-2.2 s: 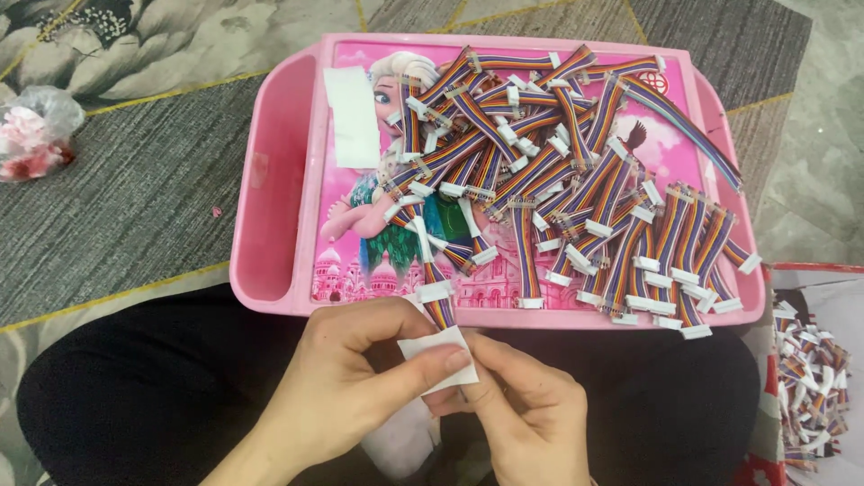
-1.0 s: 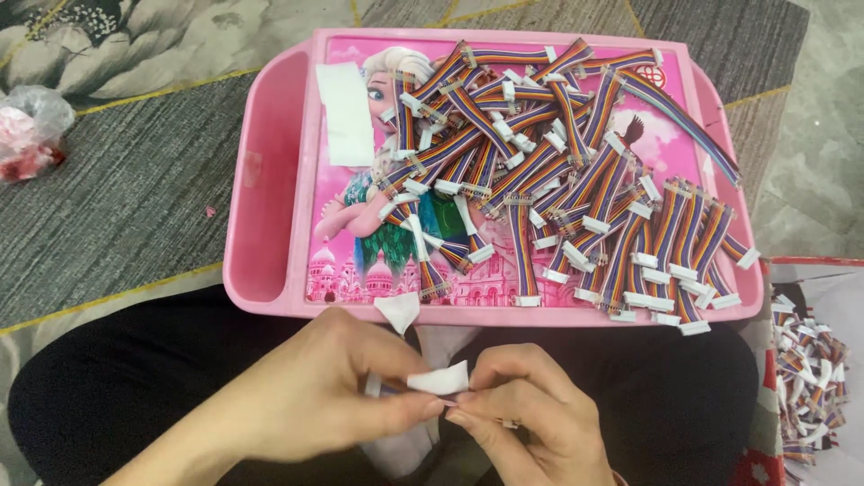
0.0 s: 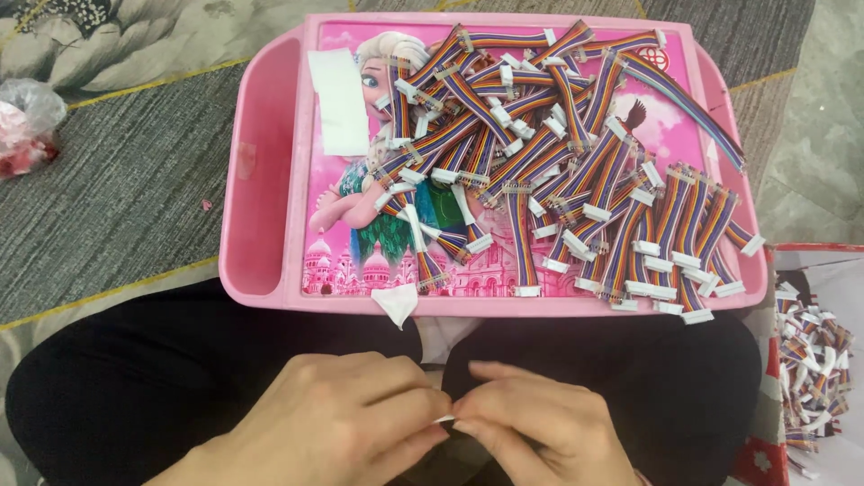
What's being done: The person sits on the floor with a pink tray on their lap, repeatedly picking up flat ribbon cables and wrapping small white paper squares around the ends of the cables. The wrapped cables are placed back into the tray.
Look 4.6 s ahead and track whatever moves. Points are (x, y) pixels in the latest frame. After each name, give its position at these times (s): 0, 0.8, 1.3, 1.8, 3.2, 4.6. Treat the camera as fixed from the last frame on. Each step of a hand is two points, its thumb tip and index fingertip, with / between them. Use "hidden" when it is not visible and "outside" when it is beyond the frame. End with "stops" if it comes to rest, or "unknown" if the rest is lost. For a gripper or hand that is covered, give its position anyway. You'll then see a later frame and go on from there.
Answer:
rainbow ribbon cable with white connector: (445, 420) (459, 361) (424, 258) stops
small white paper square: (444, 420) (459, 361) (441, 310) (425, 262) stops
rainbow ribbon cable with white connector: (521, 240) (521, 240) (533, 255) (470, 376) (498, 263) (488, 263)
left hand: (426, 424)/(433, 409) (427, 371)/(447, 337) (428, 310)/(456, 268) (464, 375)/(457, 375) (304, 68)/(302, 61) (305, 46)/(294, 51)
right hand: (467, 424)/(465, 421) (493, 373)/(480, 361) (538, 310)/(551, 286) (493, 374)/(484, 344) (507, 291)/(513, 274) (494, 289)/(498, 273)

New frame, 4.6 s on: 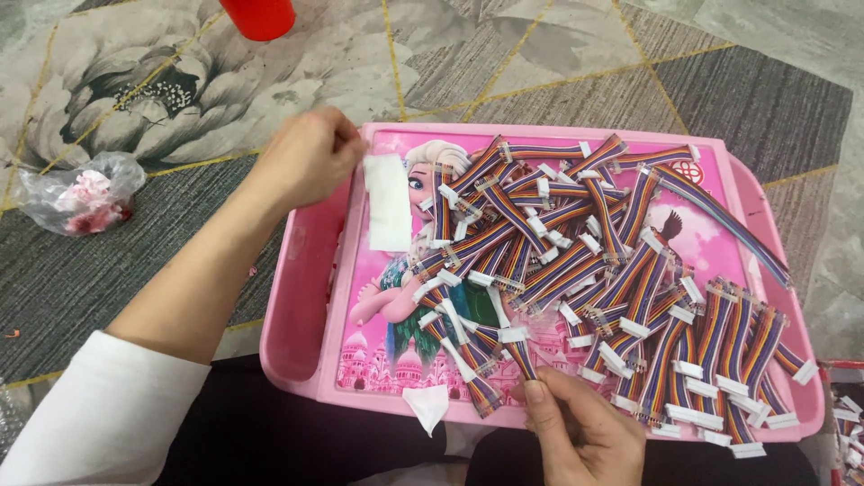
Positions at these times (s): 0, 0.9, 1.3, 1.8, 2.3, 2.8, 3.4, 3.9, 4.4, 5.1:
stack of white paper strips: (387, 203) (387, 203) (395, 201) (395, 216) (375, 365) (372, 366) (375, 379) (373, 364) stops
left hand: (356, 148)/(345, 150) (367, 159)/(354, 161) (373, 157)/(367, 158) (382, 182)/(379, 173) (363, 323)/(361, 319) (368, 325)/(353, 299) (369, 334)/(364, 305) (319, 351)/(327, 300) (345, 396)/(342, 385) (344, 403)/(347, 382)

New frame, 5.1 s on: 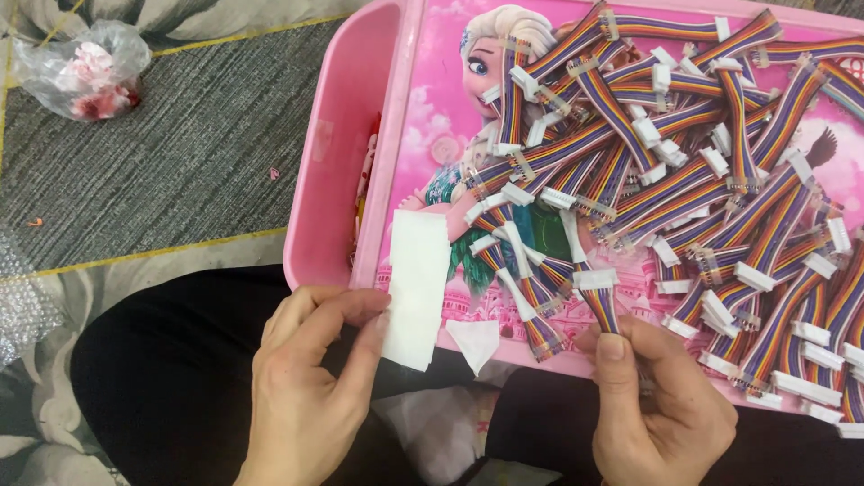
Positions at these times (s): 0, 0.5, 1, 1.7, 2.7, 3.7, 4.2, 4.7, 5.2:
left hand: (380, 333)/(384, 309) (379, 334)/(388, 314) (378, 335)/(385, 317) (383, 335)/(385, 314) (381, 336)/(384, 311) (385, 333)/(392, 315) (391, 323)/(383, 308) (395, 312)/(385, 294) (405, 338)/(399, 302)

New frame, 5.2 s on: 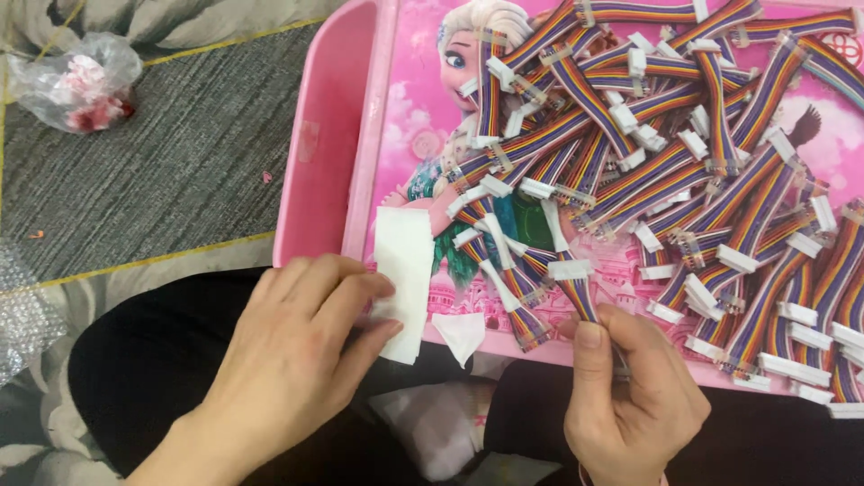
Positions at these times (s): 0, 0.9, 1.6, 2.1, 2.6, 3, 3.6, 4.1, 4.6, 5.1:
rainbow ribbon cable with white connector: (587, 315) (555, 284) (620, 405) (556, 472) (571, 456) (597, 451) (572, 448) (586, 442) (585, 451) (591, 452)
small white paper square: hidden hidden outside outside (476, 449) (505, 419) (508, 423) (507, 413) stops
left hand: (392, 328)/(385, 294) (386, 351)/(395, 340) outside/(428, 428) outside/(529, 445) (449, 462)/(490, 364) outside outside outside (474, 436)/(481, 419) (478, 443)/(476, 429)
right hand: (588, 327)/(599, 311) (562, 294)/(569, 285) (567, 434)/(567, 402) outside outside (527, 466)/(521, 448) (516, 473)/(513, 459) (530, 453)/(524, 430) (526, 462)/(521, 453) (527, 472)/(518, 443)

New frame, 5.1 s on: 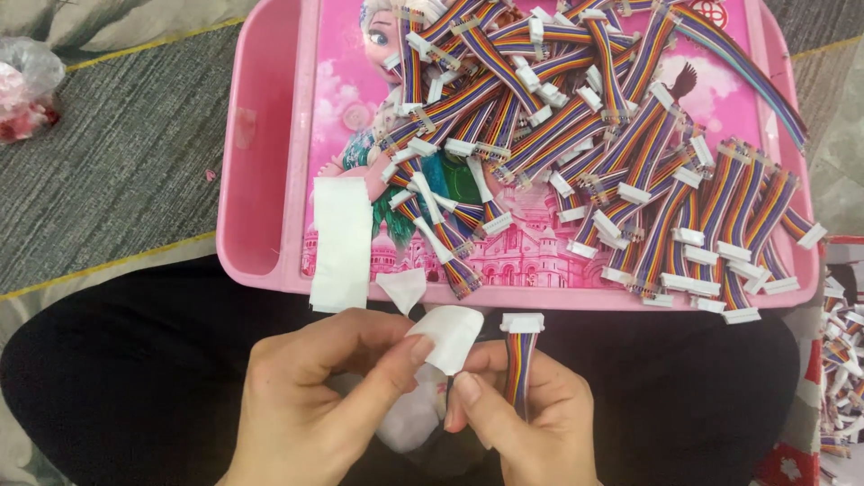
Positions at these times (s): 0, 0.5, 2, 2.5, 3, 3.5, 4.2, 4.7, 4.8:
rainbow ribbon cable with white connector: (518, 369) (513, 364) (536, 361) (509, 384) (508, 367) (501, 369) (498, 354) (501, 360) (499, 364)
small white paper square: (447, 336) (454, 344) (483, 321) (457, 329) (451, 331) (441, 332) (442, 335) (437, 330) (427, 352)
left hand: (415, 359)/(414, 352) (420, 359)/(417, 348) (422, 366)/(419, 314) (430, 381)/(437, 369) (431, 399)/(435, 378) (429, 396)/(426, 378) (437, 380)/(432, 374) (427, 365)/(424, 353) (409, 351)/(405, 343)
right hand: (466, 393)/(457, 371) (465, 392)/(461, 382) (479, 379)/(478, 372) (458, 400)/(459, 391) (461, 398)/(457, 395) (453, 403)/(451, 394) (454, 392)/(455, 387) (452, 377)/(459, 389) (450, 385)/(462, 397)

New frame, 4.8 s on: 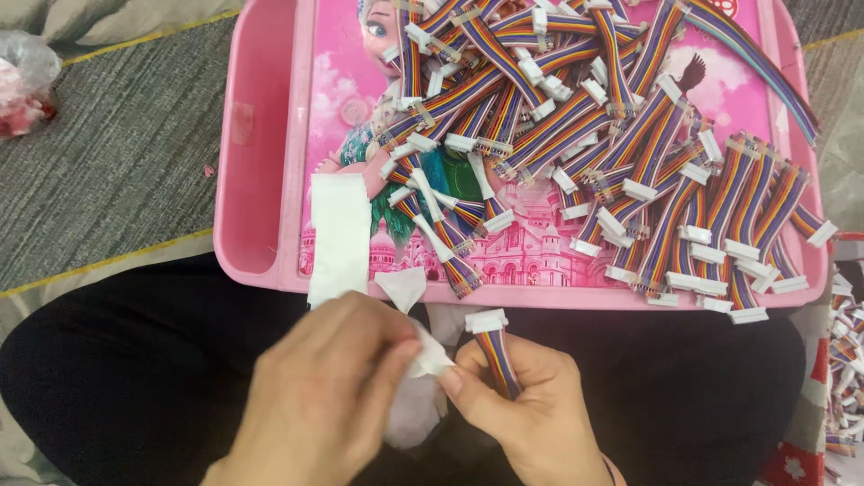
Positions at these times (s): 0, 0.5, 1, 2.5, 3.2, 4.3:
rainbow ribbon cable with white connector: (499, 363) (497, 372) (537, 360) (478, 391) (489, 384) (510, 381)
small white paper square: (427, 352) (377, 352) (335, 323) (424, 438) (428, 430) (226, 65)
small white paper square: hidden (426, 375) (467, 375) (456, 317) (451, 321) (517, 309)
left hand: (408, 352)/(403, 344) (339, 337)/(332, 337) (282, 316)/(295, 310) (399, 408)/(424, 367) (383, 375)/(398, 409) (238, 94)/(235, 94)
right hand: (450, 385)/(462, 398) (454, 400)/(467, 414) (509, 403)/(507, 395) (449, 449)/(492, 268) (461, 447)/(507, 266) (524, 400)/(500, 311)

